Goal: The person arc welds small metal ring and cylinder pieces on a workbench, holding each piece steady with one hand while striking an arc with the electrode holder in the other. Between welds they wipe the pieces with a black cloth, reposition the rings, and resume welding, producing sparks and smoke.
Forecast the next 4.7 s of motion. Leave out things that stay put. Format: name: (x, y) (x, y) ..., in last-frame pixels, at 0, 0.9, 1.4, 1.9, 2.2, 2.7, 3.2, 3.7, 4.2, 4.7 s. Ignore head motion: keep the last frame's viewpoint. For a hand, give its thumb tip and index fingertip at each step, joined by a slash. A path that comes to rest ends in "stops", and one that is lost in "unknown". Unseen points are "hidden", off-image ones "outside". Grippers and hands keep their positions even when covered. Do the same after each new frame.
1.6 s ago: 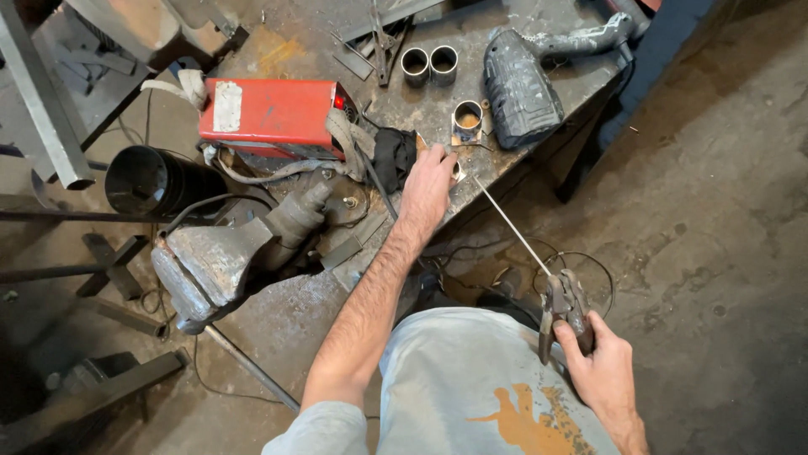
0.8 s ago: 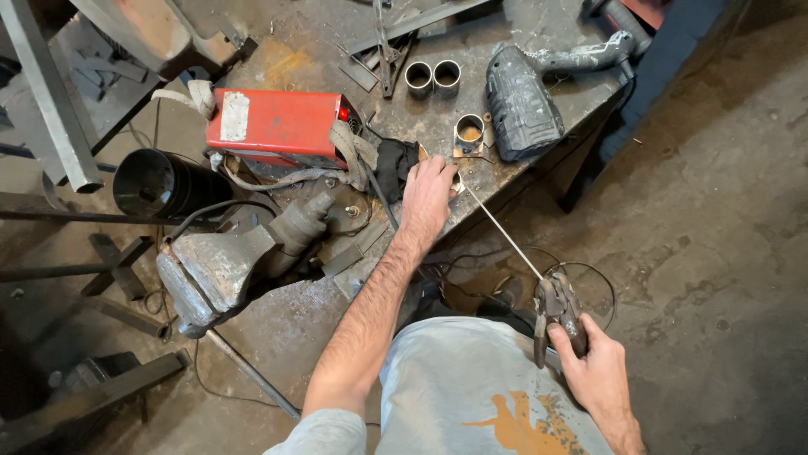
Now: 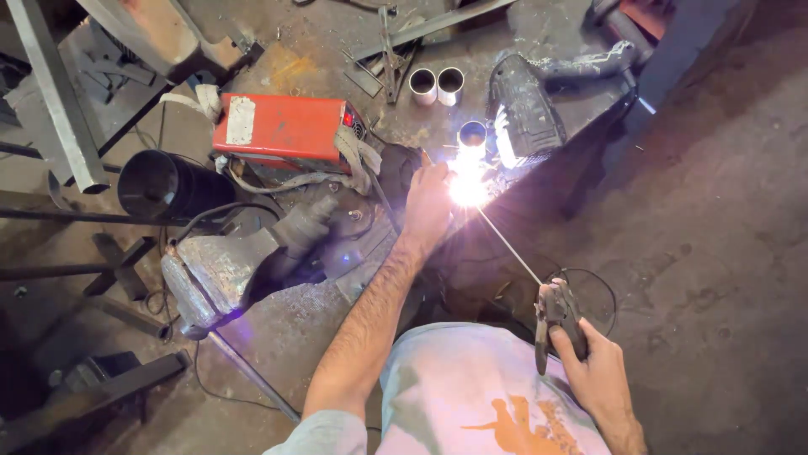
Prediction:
electrode holder with welding rod: (558, 316) (557, 314) (556, 314) (586, 318) (580, 320) (567, 313) (560, 311) (557, 309) (556, 310) (550, 315)
right hand: (555, 331)/(567, 325) (555, 330)/(566, 323) (554, 329)/(566, 323) (582, 335)/(587, 326) (575, 336)/(583, 326) (565, 329)/(570, 321) (558, 326)/(563, 316) (555, 325)/(561, 315) (555, 325)/(559, 319) (550, 329)/(561, 328)

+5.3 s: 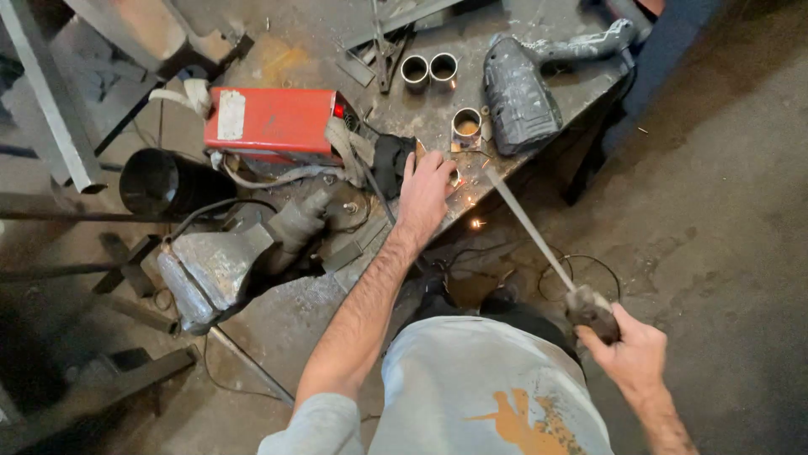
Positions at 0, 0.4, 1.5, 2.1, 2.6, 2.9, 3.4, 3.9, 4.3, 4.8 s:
electrode holder with welding rod: (591, 312) (598, 345) (554, 304) (555, 301) (552, 301) (549, 300) (549, 302) (548, 298) (580, 323) (565, 318)
right hand: (587, 315)/(597, 303) (593, 350)/(598, 339) (533, 321)/(556, 306) (535, 319)/(556, 301) (532, 319)/(555, 308) (531, 319)/(554, 308) (529, 322)/(557, 316) (539, 313)/(557, 300) (556, 331)/(581, 310) (548, 330)/(578, 327)

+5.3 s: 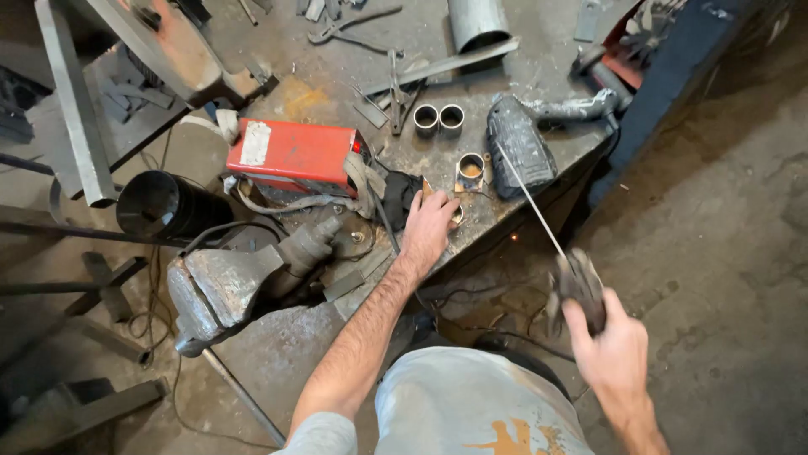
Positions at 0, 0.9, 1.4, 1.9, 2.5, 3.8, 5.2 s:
electrode holder with welding rod: (577, 288) (493, 127) (486, 135) (483, 141) (503, 150) (553, 349) (556, 342)
right hand: (566, 303)/(587, 300) (481, 144)/(520, 144) (476, 158)/(515, 153) (477, 164)/(511, 150) (499, 170)/(534, 165) (538, 360)/(564, 360) (541, 356)/(557, 350)

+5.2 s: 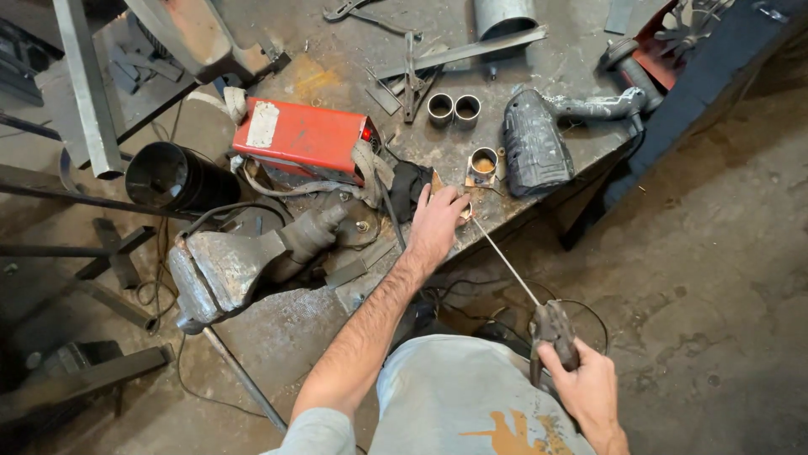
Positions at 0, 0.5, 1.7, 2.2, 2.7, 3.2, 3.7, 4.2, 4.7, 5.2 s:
electrode holder with welding rod: (553, 335) (566, 333) (618, 375) (578, 335) (523, 179) (504, 148) (514, 129) (509, 125) (508, 128) (508, 132)
left hand: (459, 222)/(467, 199) (461, 222)/(467, 199) (459, 222)/(466, 198) (457, 220)/(465, 197) (460, 214)/(466, 191) (457, 209)/(459, 198) (451, 215)/(460, 199) (451, 212)/(458, 196) (454, 205)/(461, 192) (452, 214)/(459, 194)
right hand: (537, 349)/(553, 342) (550, 343)/(558, 346) (600, 389)/(615, 368) (561, 348)/(593, 339) (511, 195)/(545, 196) (488, 164)/(528, 160) (493, 157)/(533, 149) (490, 156)/(533, 142) stops

